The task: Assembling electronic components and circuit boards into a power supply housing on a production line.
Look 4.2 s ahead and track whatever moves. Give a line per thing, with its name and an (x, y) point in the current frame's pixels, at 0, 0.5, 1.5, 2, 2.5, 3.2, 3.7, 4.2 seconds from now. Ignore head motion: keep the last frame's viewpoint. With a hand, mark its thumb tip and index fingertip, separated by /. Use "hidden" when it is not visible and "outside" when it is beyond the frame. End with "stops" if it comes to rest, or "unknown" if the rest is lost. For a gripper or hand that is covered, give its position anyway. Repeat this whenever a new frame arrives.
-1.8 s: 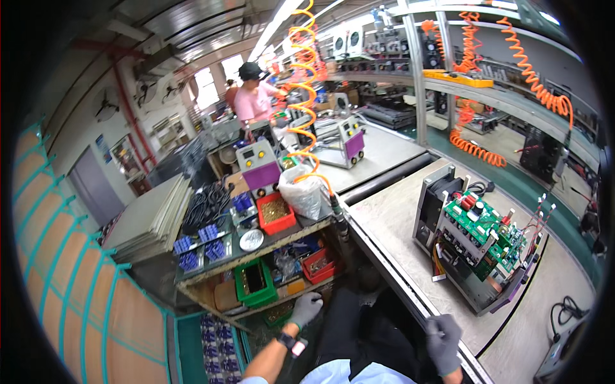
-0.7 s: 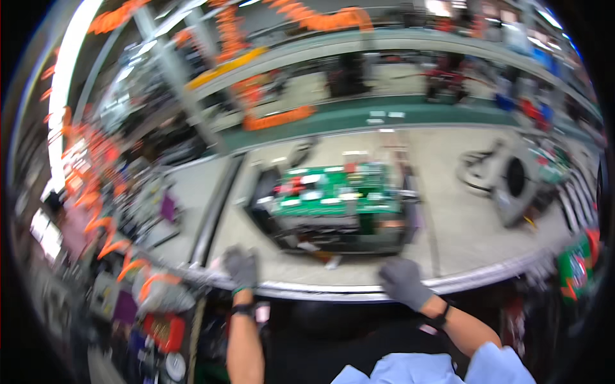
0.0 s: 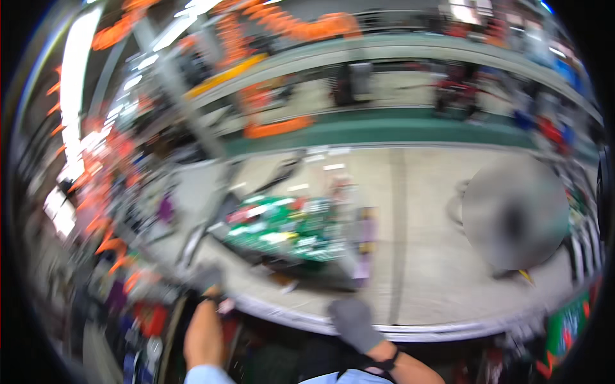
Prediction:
power supply with green circuit board: (293, 235) (293, 235) (461, 240) (513, 247) (535, 233) stops
beige pallet board with pink mark: (307, 230) (307, 230) (410, 228) (458, 227) (483, 233) stops
grey power supply with fan: (519, 216) (534, 227) hidden hidden hidden hidden hidden hidden
light grey pallet board: (187, 206) (187, 206) (187, 206) (185, 205) (200, 210) (279, 225) (322, 229) (322, 229)
open metal housing with purple panel: (149, 211) (149, 211) (149, 211) (150, 217) (156, 218) (219, 249) (284, 256) (294, 248)
left hand: (219, 267)/(214, 266) (204, 248)/(202, 250) (305, 279)/(299, 276) (191, 235)/(180, 237) (214, 238)/(199, 246) (362, 281)/(338, 284) (344, 319)/(337, 310) (257, 289)/(239, 283)
right hand: (334, 315)/(334, 314) (448, 315)/(456, 306) (421, 313)/(427, 305) (421, 313)/(428, 305) (422, 311)/(431, 305) (426, 305)/(429, 304) (424, 305)/(428, 305) (398, 298)/(407, 284)

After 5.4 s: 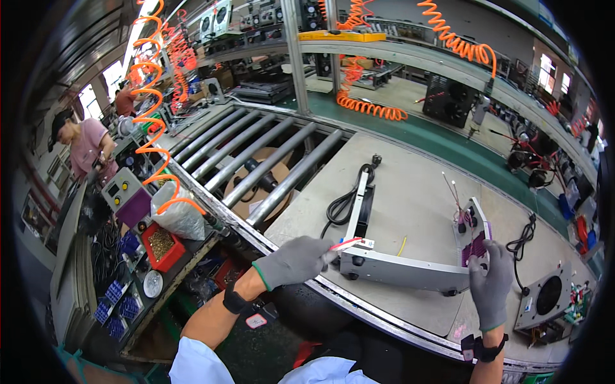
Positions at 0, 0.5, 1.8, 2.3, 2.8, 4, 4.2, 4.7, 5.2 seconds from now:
silver pneumatic screwdriver: hidden hidden hidden hidden hidden (418, 356) (419, 358) (421, 359) (429, 372)
small brass screws: hidden hidden hidden (160, 238) (164, 240) (409, 298) stops
left hand: (331, 254)/(327, 250) (300, 268)/(288, 249) (169, 241)/(169, 239) (168, 238)/(168, 237) (169, 238)/(170, 232) (403, 299)/(405, 292) (402, 299)/(402, 293) (380, 371)/(383, 368) (398, 352)/(403, 348)
right hand: (476, 261)/(488, 244) (341, 260)/(347, 217) unknown

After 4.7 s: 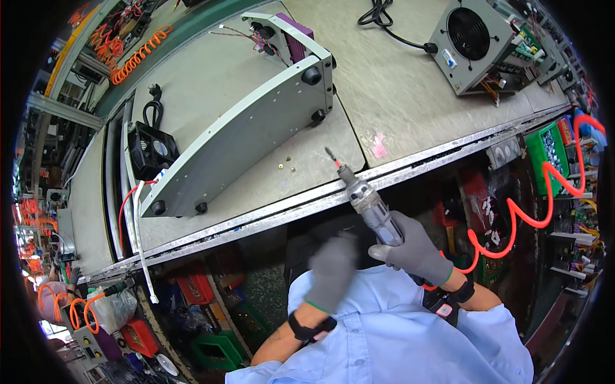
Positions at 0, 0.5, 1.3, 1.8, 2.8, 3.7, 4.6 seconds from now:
silver pneumatic screwdriver: (373, 209) (397, 216) (338, 257) (347, 229) (335, 228) (347, 214) (344, 212)
small white standoffs: hidden hidden hidden hidden (100, 314) (171, 328) (253, 191)
left hand: (350, 253)/(350, 246) (331, 231)/(333, 221) (273, 226)/(284, 220) (107, 320)/(103, 317) (95, 314)/(96, 311) (163, 326)/(165, 320) (223, 202)/(226, 196)
right hand: (373, 252)/(380, 228) (395, 260)/(406, 234) (359, 296)/(353, 275) (360, 268)/(361, 252) (353, 266)/(354, 250) (357, 261)/(364, 237) (351, 257)/(358, 231)

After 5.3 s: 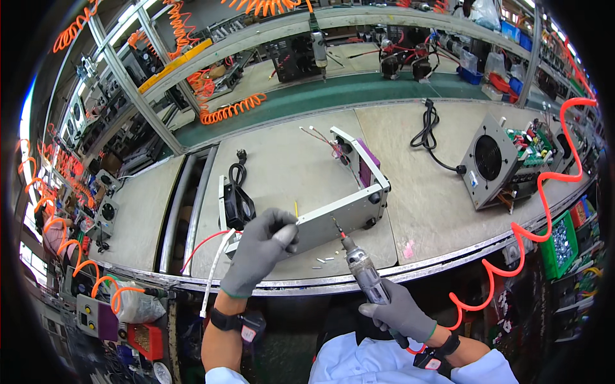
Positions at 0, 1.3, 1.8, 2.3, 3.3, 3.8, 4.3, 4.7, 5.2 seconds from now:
silver pneumatic screwdriver: (366, 276) (363, 273) (366, 270) (396, 297) (361, 321) (325, 294) (309, 294) stops
left hand: (293, 227)/(297, 224) (339, 205)/(335, 206) (328, 191)/(325, 187) (346, 258)/(344, 256) (319, 282)/(323, 283) (298, 278)/(298, 268) (259, 217)/(261, 220) (282, 228)/(279, 225) (284, 224)/(281, 225)
right hand: (361, 310)/(367, 296) (373, 282)/(368, 299) (370, 298)/(374, 300) (393, 322)/(397, 315) (365, 347)/(369, 337) (326, 324)/(332, 315) (304, 322)/(315, 318) (307, 320)/(309, 314) (305, 316)/(305, 313)

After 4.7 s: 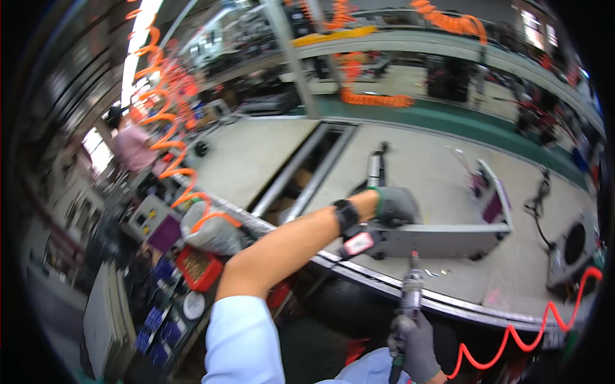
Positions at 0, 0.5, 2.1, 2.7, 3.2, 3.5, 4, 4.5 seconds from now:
open metal housing with purple panel: (437, 235) (437, 236) (447, 236) (447, 236) (447, 236) (447, 236) (436, 247) (437, 252)
silver pneumatic screwdriver: (411, 293) (411, 295) (441, 332) (444, 324) (452, 307) stops
left hand: (412, 229)/(408, 225) (416, 226)/(410, 225) (435, 275)/(436, 279) (426, 277)/(426, 273) (447, 255)/(450, 251) (458, 192)/(458, 192) (443, 247)/(437, 243) (443, 250)/(441, 247)
right hand: (399, 320)/(397, 316) (405, 315)/(396, 314) (431, 355)/(435, 349) (433, 348)/(434, 347) (444, 323)/(442, 330) (443, 321)/(442, 328) (445, 323)/(444, 324) (447, 323)/(445, 323)

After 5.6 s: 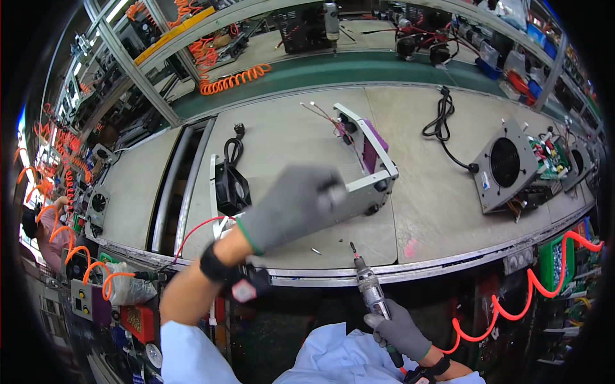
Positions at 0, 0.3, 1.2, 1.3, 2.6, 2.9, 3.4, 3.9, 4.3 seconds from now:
open metal housing with purple panel: (322, 206) (322, 206) (322, 206) (322, 206) (309, 213) (314, 212) (317, 211) (324, 210) (323, 209)
silver pneumatic screwdriver: (372, 293) (378, 293) (360, 317) (359, 315) (312, 291) (309, 289) stops
small brass screws: (340, 241) (339, 235) (324, 280) (325, 279) hidden hidden hidden hidden hidden
left hand: (340, 195)/(335, 189) (340, 242)/(339, 235) (322, 270)/(323, 276) (322, 267)/(326, 275) (284, 214)/(282, 208) (286, 224)/(285, 218) (285, 225)/(285, 219) (287, 221)/(288, 218) (293, 220)/(291, 222)
right hand: (368, 318)/(373, 314) (373, 321)/(379, 315) (366, 349)/(368, 336) (361, 342)/(369, 321) (308, 314)/(317, 313) (305, 314)/(312, 312) (303, 313)/(311, 314) (306, 314)/(311, 315) (308, 308)/(309, 311)

